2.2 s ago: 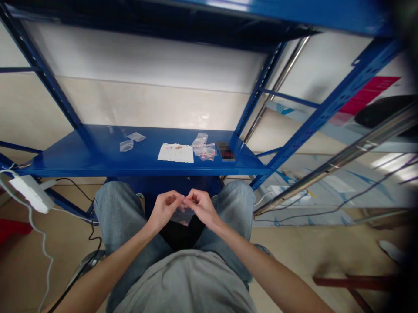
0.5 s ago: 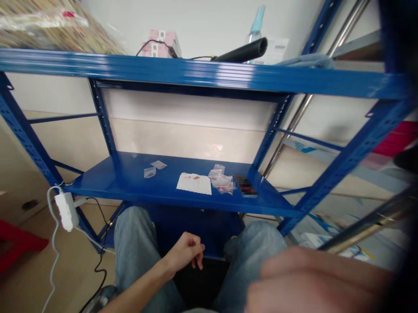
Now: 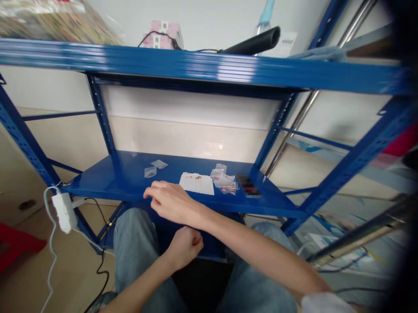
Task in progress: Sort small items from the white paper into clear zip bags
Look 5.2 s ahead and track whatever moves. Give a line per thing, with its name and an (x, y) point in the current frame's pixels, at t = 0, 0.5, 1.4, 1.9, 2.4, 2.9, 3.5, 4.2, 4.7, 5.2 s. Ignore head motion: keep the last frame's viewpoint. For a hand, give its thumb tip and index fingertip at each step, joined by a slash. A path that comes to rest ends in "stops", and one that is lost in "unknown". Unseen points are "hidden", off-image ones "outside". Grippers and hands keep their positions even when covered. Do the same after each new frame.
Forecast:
clear zip bag: (150, 172) (150, 170) (200, 234) (201, 247) (193, 249) (188, 233) (183, 217) (172, 208) (170, 209) (174, 218)
small pink item: hidden hidden hidden hidden hidden hidden (189, 173) (176, 182) (173, 202) hidden
right hand: (155, 196)/(142, 196) (152, 182)/(147, 176) (209, 254)/(198, 234) (213, 262)/(194, 253) (204, 286)/(194, 274) (203, 221)/(193, 218) (188, 175)/(188, 175) (175, 181)/(176, 183) (172, 203)/(175, 206) (194, 173)/(192, 175)

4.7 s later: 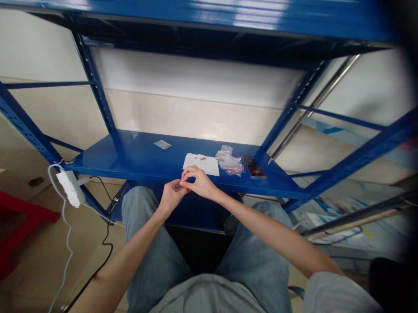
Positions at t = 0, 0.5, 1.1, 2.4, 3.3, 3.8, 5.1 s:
clear zip bag: (178, 189) (182, 198) (184, 199) (191, 210) (191, 212) (201, 217) (204, 222)
small pink item: hidden hidden hidden hidden (204, 157) (217, 214) (213, 212)
left hand: (192, 186)/(189, 186) (190, 182)/(191, 182) (194, 185)/(194, 185) (203, 198)/(201, 193) (206, 198)/(202, 199) (217, 224)/(210, 214) (218, 224)/(216, 213)
right hand: (180, 183)/(183, 186) (200, 155)/(198, 156) (196, 158)/(196, 156) (212, 163)/(207, 162) (202, 156)/(201, 157) (218, 214)/(217, 212) (216, 216)/(210, 218)

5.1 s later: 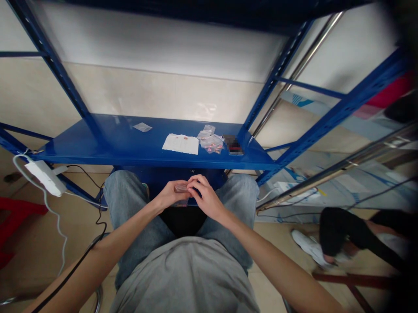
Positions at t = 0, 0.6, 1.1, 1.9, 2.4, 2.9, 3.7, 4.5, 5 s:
clear zip bag: (181, 195) (187, 188) (188, 191) (192, 194) (191, 197) (191, 201) (211, 132) (211, 139) (211, 139)
left hand: (193, 195)/(193, 187) (187, 181)/(191, 185) (185, 180)/(189, 187) (190, 184)/(191, 188) (192, 184)/(191, 189) (193, 186)/(192, 192) (177, 171)/(176, 178) (180, 186)/(180, 188) (177, 180)/(178, 183)
right hand: (191, 188)/(186, 191) (198, 180)/(200, 173) (197, 181)/(198, 172) (194, 182)/(193, 188) (192, 183)/(195, 188) (192, 185)/(191, 190) (212, 118)/(214, 127) (150, 128)/(146, 124) (154, 125)/(152, 127)

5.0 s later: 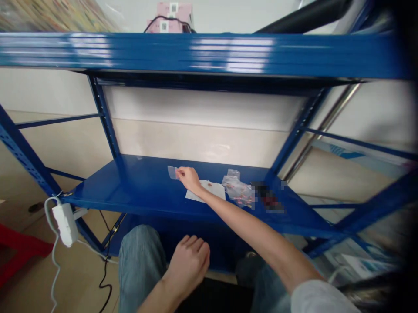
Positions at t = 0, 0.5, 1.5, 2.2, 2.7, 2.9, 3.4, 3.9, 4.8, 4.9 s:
clear zip bag: (174, 172) (234, 280) hidden (203, 256) (189, 239) (187, 240) (189, 245) (198, 284) (201, 262) (201, 264)
left hand: (205, 250)/(206, 256) (213, 268)/(226, 244) (214, 278)/(221, 270) (201, 245)/(203, 247) (200, 234)/(196, 235) (199, 233)/(198, 228) (203, 237)/(199, 233) (208, 246)/(208, 243) (211, 241)/(206, 240) (210, 242)/(205, 240)
right hand: (178, 173)/(175, 174) (224, 265)/(228, 262) (222, 296)/(207, 292) (219, 241)/(207, 240) (201, 183)/(200, 183) (201, 183)/(200, 183) (193, 215)/(194, 217) (200, 212)/(198, 215) (210, 185)/(207, 185) (209, 185)/(208, 185)

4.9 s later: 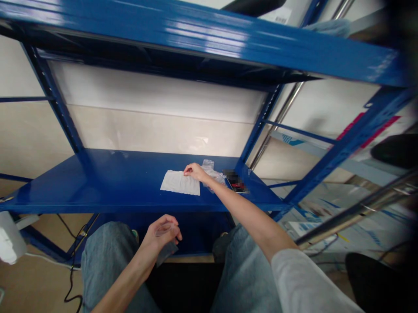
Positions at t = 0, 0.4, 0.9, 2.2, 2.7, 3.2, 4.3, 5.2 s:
small pink item: (185, 173) (186, 173) (184, 215) hidden hidden hidden hidden hidden
left hand: (180, 225)/(177, 225) (178, 223)/(175, 223) (186, 239)/(183, 235) (182, 233)/(181, 229) (183, 229)/(183, 228) (171, 219)/(172, 216) (180, 234)/(178, 227) (176, 225)/(174, 223)
right hand: (185, 174)/(184, 174) (185, 172)/(184, 173) (184, 216)/(185, 213) (207, 194)/(202, 194) (193, 170)/(188, 171) (188, 172)/(185, 173) (176, 206)/(172, 207) (184, 172)/(183, 173)

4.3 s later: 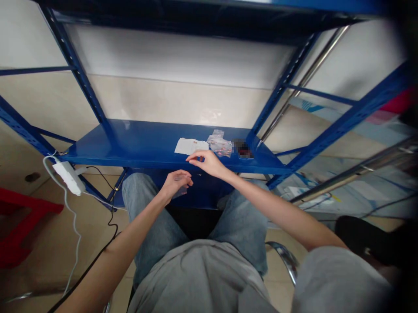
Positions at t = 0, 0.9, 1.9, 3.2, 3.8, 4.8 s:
clear zip bag: (180, 188) (178, 186) (190, 202) (205, 198) (204, 199) (203, 209)
small pink item: hidden (195, 142) (199, 192) hidden hidden hidden
left hand: (193, 180)/(192, 178) (190, 175)/(188, 175) (205, 198)/(204, 193) (198, 185)/(198, 191) (201, 187)/(201, 193) (205, 192)/(204, 200)
right hand: (190, 162)/(187, 163) (196, 142)/(195, 143) (202, 194)/(197, 197) (212, 185)/(207, 194) (210, 186)/(207, 192) (204, 191)/(204, 199)

